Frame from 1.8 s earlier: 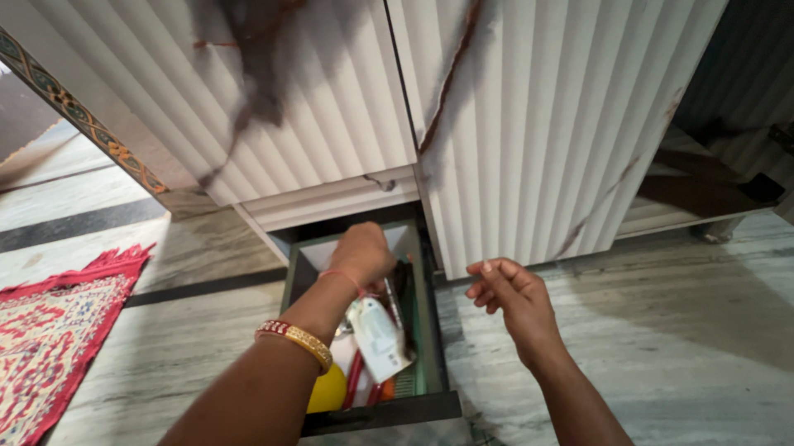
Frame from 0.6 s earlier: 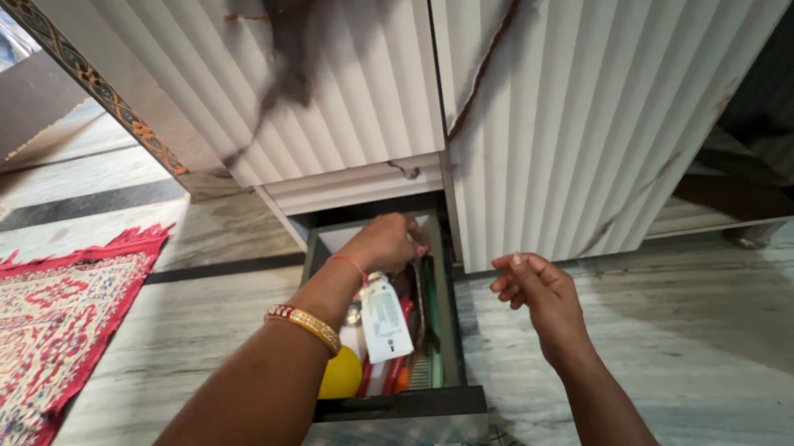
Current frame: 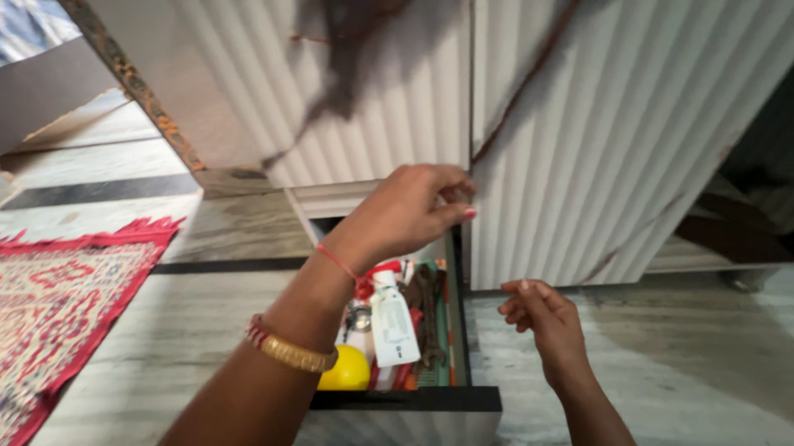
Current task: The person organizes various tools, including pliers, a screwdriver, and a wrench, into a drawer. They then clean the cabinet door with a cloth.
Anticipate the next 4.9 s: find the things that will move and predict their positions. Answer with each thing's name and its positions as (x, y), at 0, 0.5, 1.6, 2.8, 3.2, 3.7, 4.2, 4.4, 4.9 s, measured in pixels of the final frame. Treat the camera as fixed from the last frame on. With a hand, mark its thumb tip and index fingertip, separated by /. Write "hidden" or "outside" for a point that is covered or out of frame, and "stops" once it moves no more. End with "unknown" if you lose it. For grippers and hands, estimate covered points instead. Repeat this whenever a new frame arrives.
drawer with white ribbed front: (395, 353) (395, 353) (371, 302) (367, 258) stops
white ribbed cabinet door with black edge: (595, 136) (595, 136) (595, 136) (595, 136) (595, 136) (595, 136) (604, 137) (611, 141) (616, 228)
left hand: (475, 212)/(472, 192) (270, 405)/(203, 346) (311, 390)/(235, 339) (333, 393)/(277, 339) (344, 394)/(294, 340) (362, 390)/(323, 345) (362, 374)/(329, 338) (364, 374)/(332, 339) (363, 395)/(328, 346)
right hand: (525, 282)/(505, 290) (503, 340)/(494, 312) (342, 296)/(332, 270) (349, 303)/(347, 241) (370, 320)/(362, 264) (646, 167)/(743, 157) (715, 148)/(719, 178) (716, 178)/(736, 211) (666, 321)/(706, 352)

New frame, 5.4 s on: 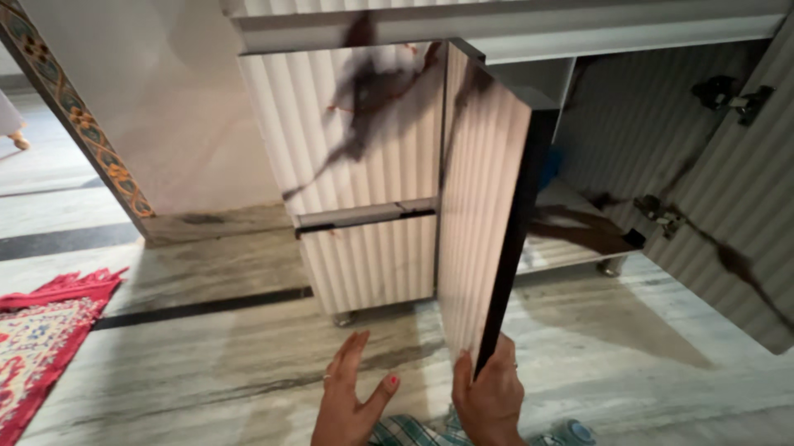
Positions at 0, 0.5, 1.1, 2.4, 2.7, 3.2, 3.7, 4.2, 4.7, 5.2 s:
small blue and clear tape roll: (577, 432) (577, 432) (577, 432) hidden hidden (570, 360) (523, 404) (392, 306) (411, 297) (415, 299)
left hand: (393, 378)/(362, 335) (408, 408)/(378, 351) (405, 421)/(378, 370) outside/(417, 384) (429, 441)/(414, 385) (424, 445)/(413, 386) (418, 401)/(407, 362) (393, 387)/(388, 360) (373, 273)/(355, 245) (385, 245)/(365, 219)
right hand: (467, 355)/(492, 333) (458, 363)/(485, 331) (477, 445)/(470, 421) (550, 431)/(569, 410) (545, 424)/(558, 402) (583, 379)/(560, 337) (540, 415)/(502, 362) (389, 325)/(400, 283) (404, 307)/(416, 279) (409, 308)/(423, 279)

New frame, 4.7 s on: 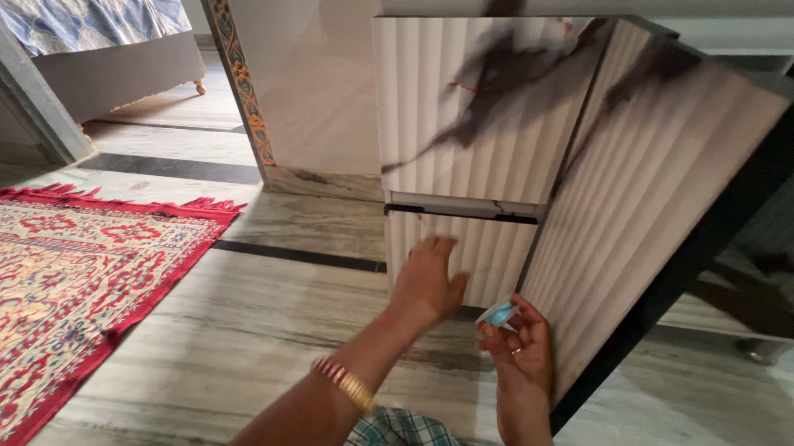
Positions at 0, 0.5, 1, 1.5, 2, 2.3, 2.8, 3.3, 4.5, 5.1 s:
drawer with white ribbed front: (459, 258) (461, 261) (456, 302) (454, 326) (437, 329) (439, 325) (442, 317) (443, 312) (457, 260) (462, 261)
small blue and clear tape roll: (499, 315) (501, 319) (505, 323) (507, 328) (504, 280) (456, 267) (454, 281) (434, 277) hidden hidden
left hand: (464, 276)/(452, 242) (483, 250)/(470, 218) (475, 309)/(467, 262) (472, 352)/(463, 296) (472, 378)/(456, 319) (425, 327)/(424, 304) (402, 296)/(397, 301) (408, 291)/(397, 299) (426, 301)/(404, 261) (435, 306)/(415, 267)
right hand: (488, 322)/(509, 298) (493, 325)/(516, 300) (495, 339)/(520, 306) (493, 347)/(531, 308) (484, 305)/(523, 261) (445, 283)/(461, 241) (448, 298)/(463, 253) (478, 245)/(480, 227) (437, 309)/(449, 255) (467, 351)/(495, 322)

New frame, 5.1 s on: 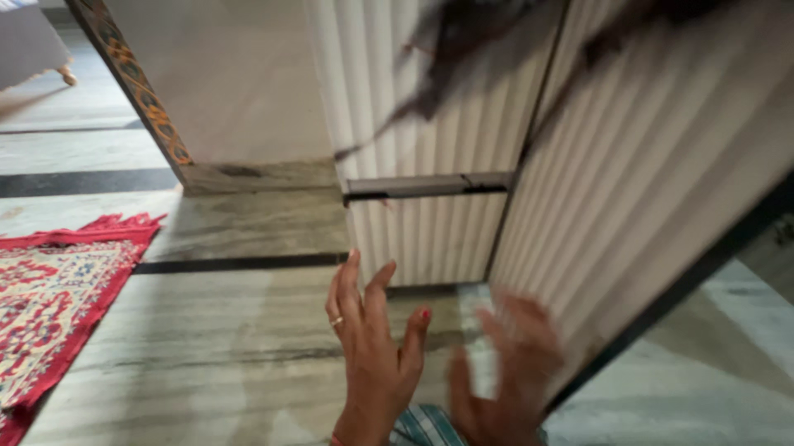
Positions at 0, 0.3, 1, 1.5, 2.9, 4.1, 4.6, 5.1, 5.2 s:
green and white checked cloth: (424, 427) (424, 427) (424, 427) (424, 427) hidden outside (768, 284) (697, 263) (707, 264)
left hand: (421, 308)/(390, 267) (479, 340)/(448, 291) (507, 413)/(498, 356) outside/(461, 443) unknown
right hand: (463, 347)/(491, 313) (572, 351)/(639, 315) (584, 323)/(564, 317) (527, 358)/(519, 357) unknown

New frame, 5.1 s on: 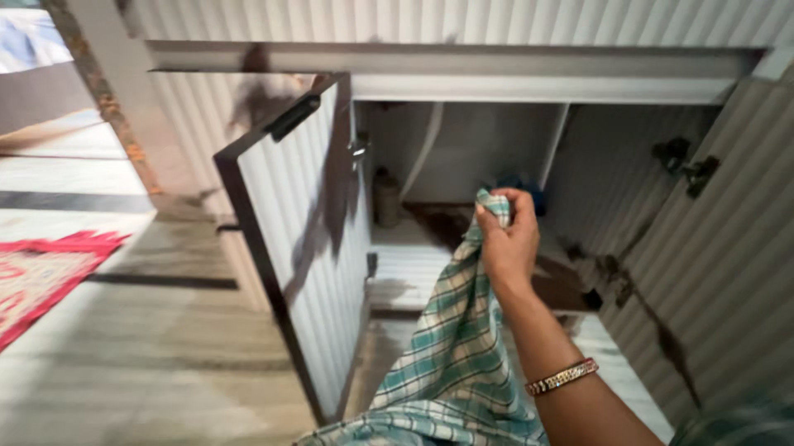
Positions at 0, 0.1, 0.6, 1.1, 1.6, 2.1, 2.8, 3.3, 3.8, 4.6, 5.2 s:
white ribbed cabinet door with black edge: (304, 248) (304, 248) (304, 248) (320, 298) (307, 291) (322, 305) (328, 294) (323, 300) (331, 289) (323, 273) (335, 282)
green and white checked cloth: (453, 347) (453, 353) (423, 378) (417, 288) (404, 253) (389, 273) (390, 277) (362, 284) (379, 274) (389, 263) (391, 263)
left hand: (250, 424)/(235, 407) (232, 414)/(214, 396) (483, 191)/(470, 156) (390, 185)/(354, 138) (366, 223)/(327, 149) (322, 272)/(271, 126) (317, 302)/(312, 161) (324, 305)/(311, 229) (337, 300)/(302, 167) (344, 289)/(310, 166) (349, 252)/(318, 185)
right hand: (481, 206)/(495, 198) (475, 195)/(488, 181) (423, 206)/(433, 190) (377, 143)/(390, 119) (363, 165)/(363, 132) (361, 195)/(344, 173) (361, 184)/(354, 145) (328, 182)/(313, 165) (346, 165)/(334, 159) (341, 140)/(326, 133) (359, 145)/(339, 120)

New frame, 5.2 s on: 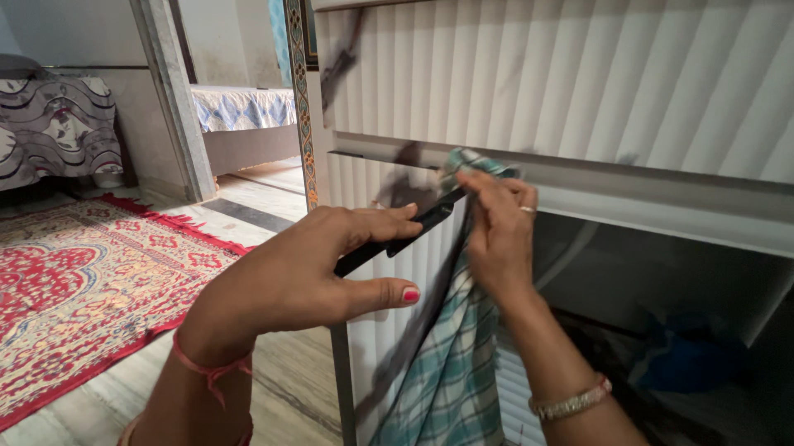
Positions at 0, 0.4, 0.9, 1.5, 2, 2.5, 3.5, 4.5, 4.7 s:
white ribbed cabinet door with black edge: (397, 322) (406, 334) (414, 362) (430, 374) outside outside (450, 335) (452, 330) (437, 341)
green and white checked cloth: (449, 328) (455, 349) (456, 352) (440, 409) outside outside (487, 297) (358, 357) (447, 305)
left hand: (408, 300)/(413, 229) (426, 294)/(417, 239) (465, 257)/(406, 265) (483, 248)/(444, 216) (548, 370)/(520, 305) (589, 351)/(535, 314) (473, 225)/(476, 192) (426, 206)/(471, 187) (420, 196)/(466, 182)
right hand: (480, 202)/(466, 175) (480, 233)/(487, 198) (460, 288)/(468, 250) (437, 357)/(465, 348) (550, 340)/(558, 309) (632, 310)/(634, 266) (455, 336)/(461, 268) (373, 445)/(400, 310) (422, 356)/(446, 272)

